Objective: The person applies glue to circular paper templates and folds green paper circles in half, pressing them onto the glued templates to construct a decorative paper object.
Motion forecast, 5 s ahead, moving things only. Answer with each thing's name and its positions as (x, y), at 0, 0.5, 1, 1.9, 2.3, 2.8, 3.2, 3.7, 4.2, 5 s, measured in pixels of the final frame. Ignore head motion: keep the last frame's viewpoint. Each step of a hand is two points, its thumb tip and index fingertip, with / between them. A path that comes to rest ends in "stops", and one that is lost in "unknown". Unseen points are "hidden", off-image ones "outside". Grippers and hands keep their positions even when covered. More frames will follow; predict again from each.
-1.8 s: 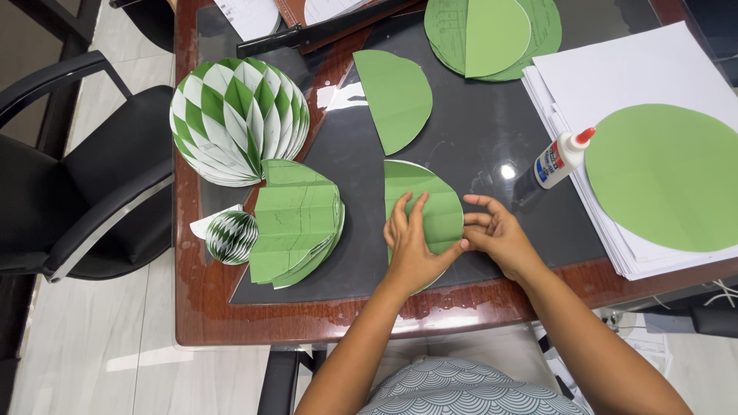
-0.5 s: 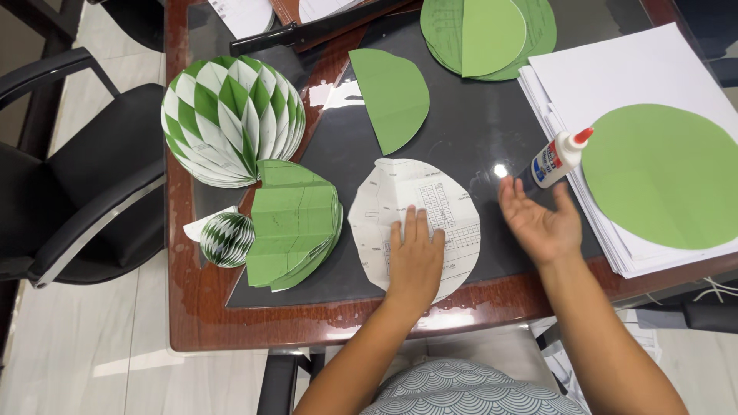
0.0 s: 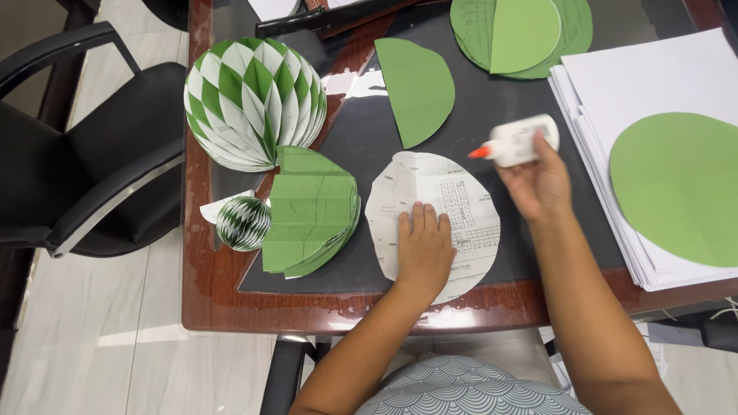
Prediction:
white glue bottle with orange tip: (521, 141) (457, 136) (447, 140) (446, 142) (442, 142) (454, 141) (465, 140) (485, 139) (499, 139) (514, 162)
right hand: (539, 142)/(527, 135) (446, 138)/(464, 124) (435, 142)/(453, 130) (432, 146)/(449, 132) (428, 146)/(445, 130) (441, 144)/(457, 132) (452, 143)/(470, 132) (472, 142)/(491, 131) (484, 140)/(504, 130) (515, 155)/(512, 150)

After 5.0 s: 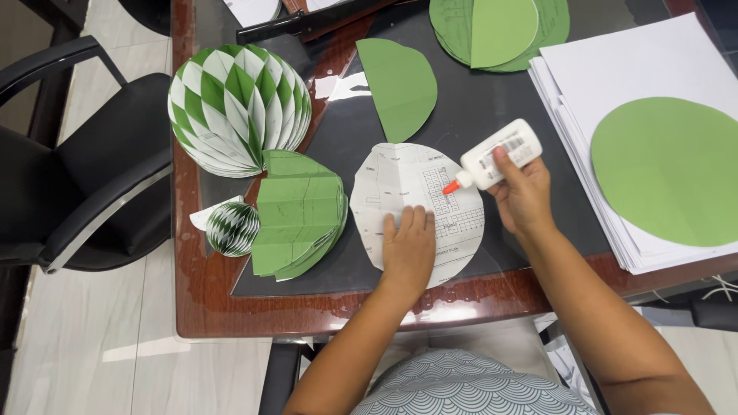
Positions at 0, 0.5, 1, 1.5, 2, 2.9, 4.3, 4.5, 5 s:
white glue bottle with orange tip: (499, 156) (457, 177) (441, 181) (443, 181) (470, 178) (516, 175) (483, 196) (469, 209) (456, 225)
left hand: (426, 240)/(430, 211) (449, 260)/(432, 234) (453, 259)/(434, 242) (455, 261)/(434, 243) (457, 262)/(433, 243) (460, 265)/(434, 239) (467, 314)/(452, 269) (464, 324)/(450, 280) (465, 332)/(447, 287)
right hand: (500, 149)/(497, 144) (449, 180)/(462, 164) (430, 187)/(442, 170) (433, 187)/(447, 169) (458, 184)/(474, 165) (503, 179)/(524, 164) (482, 195)/(490, 181) (462, 211)/(472, 195) (449, 228)/(460, 206)

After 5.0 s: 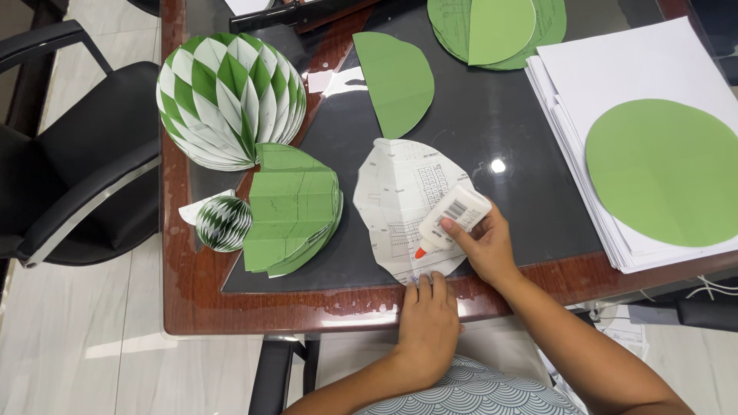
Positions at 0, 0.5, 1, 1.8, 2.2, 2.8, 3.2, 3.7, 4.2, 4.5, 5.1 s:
white glue bottle with orange tip: (453, 217) (450, 221) (448, 222) (473, 220) (488, 218) (506, 214) (515, 211) (536, 155) (519, 154) stops
left hand: (460, 324)/(442, 279) (460, 326)/(440, 284) (460, 322)/(440, 282) (460, 324)/(440, 281) (460, 325)/(440, 279) (461, 326)/(441, 278) (461, 324)/(441, 280) (410, 252)/(366, 222) (402, 243)/(344, 222) (398, 240)/(360, 207) (398, 238)/(357, 215)
right hand: (446, 220)/(457, 199) (442, 226)/(452, 204) (440, 227)/(450, 207) (464, 224)/(478, 201) (477, 222)/(491, 205) (496, 218)/(512, 201) (509, 215)/(523, 198) (546, 150)/(531, 140) (543, 152)/(489, 159) (520, 187)/(489, 183) (484, 192)/(486, 179)

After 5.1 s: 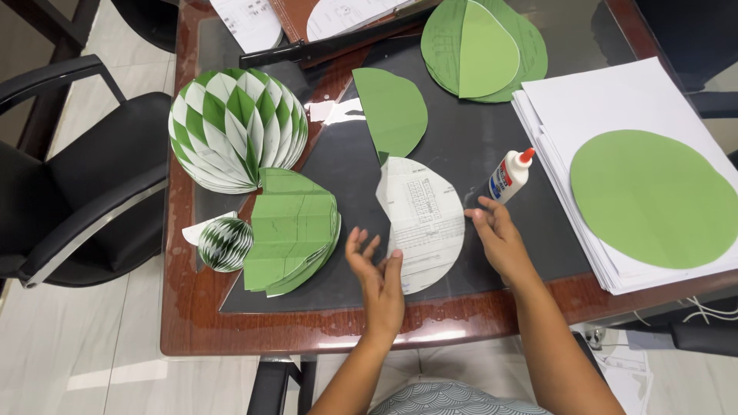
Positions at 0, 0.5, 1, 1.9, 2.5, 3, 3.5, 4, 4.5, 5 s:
left hand: (396, 253)/(357, 230) (402, 244)/(395, 227) (400, 240)/(396, 224) (396, 241)/(393, 215) (396, 243)/(396, 228) (411, 281)/(400, 230) stops
right hand: (478, 211)/(481, 198) (479, 219)/(480, 204) (428, 238)/(411, 215) (433, 236)/(418, 216) (457, 229)/(448, 211) (404, 264)/(407, 256) (432, 267)/(440, 258) (451, 263)/(454, 251) (405, 210)/(383, 188) (421, 198)/(398, 176)

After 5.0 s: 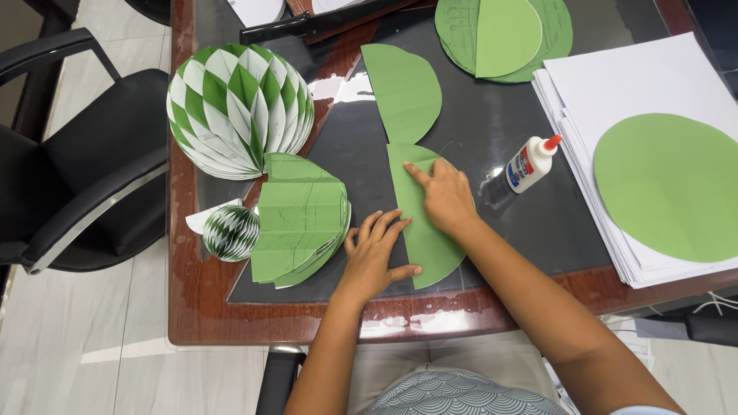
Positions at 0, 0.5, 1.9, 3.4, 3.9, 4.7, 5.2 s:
folded green paper circle with white printed inside: (429, 214) (430, 216) (417, 181) (405, 102) stops
folded green paper circle with white printed inside: (299, 218) (299, 218) (299, 218) (306, 219) (279, 236) (436, 209) (430, 226)
left hand: (421, 277)/(406, 223) (422, 277)/(407, 223) (382, 171)/(366, 151) (294, 206)/(271, 215) (241, 203)/(241, 201) (428, 224)/(422, 188) (477, 247)/(427, 186)
right hand: (429, 187)/(406, 164) (455, 183)/(430, 162) (453, 161)/(454, 151) (402, 238)/(394, 227) (408, 240)/(401, 230) (478, 204)/(457, 204) (465, 207)/(448, 211)

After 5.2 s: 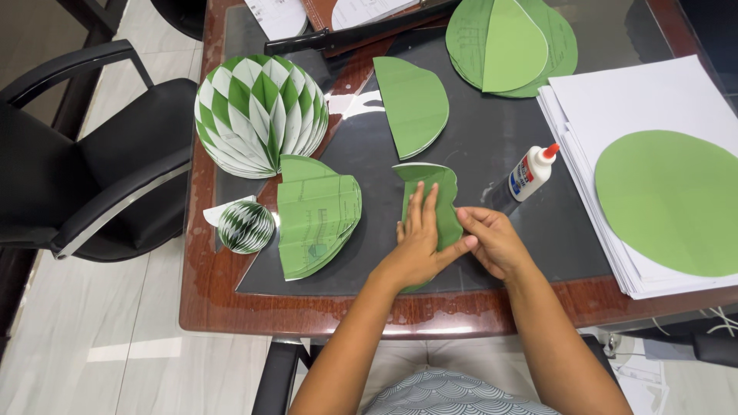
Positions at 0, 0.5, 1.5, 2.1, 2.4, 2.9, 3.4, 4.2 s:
white glue bottle with orange tip: (530, 173) (530, 173) (530, 173) (530, 173) (530, 173) (530, 173) (530, 173) (483, 149)
folded green paper circle with white printed inside: (429, 225) (427, 227) (423, 226) (426, 231) (429, 219) (417, 236) (416, 229) (410, 231)
left hand: (473, 247)/(429, 188) (454, 252)/(411, 191) (444, 248)/(400, 189) (445, 249)/(405, 190) (441, 256)/(431, 196) (377, 260)/(386, 229) (434, 251)/(433, 209) (453, 253)/(421, 211)
right hand: (464, 211)/(448, 214) (450, 227)/(441, 210) (449, 237)/(442, 208) (453, 248)/(445, 210) (450, 239)/(447, 210) (465, 229)/(471, 223) (492, 208)/(494, 206) (490, 150)/(482, 144)

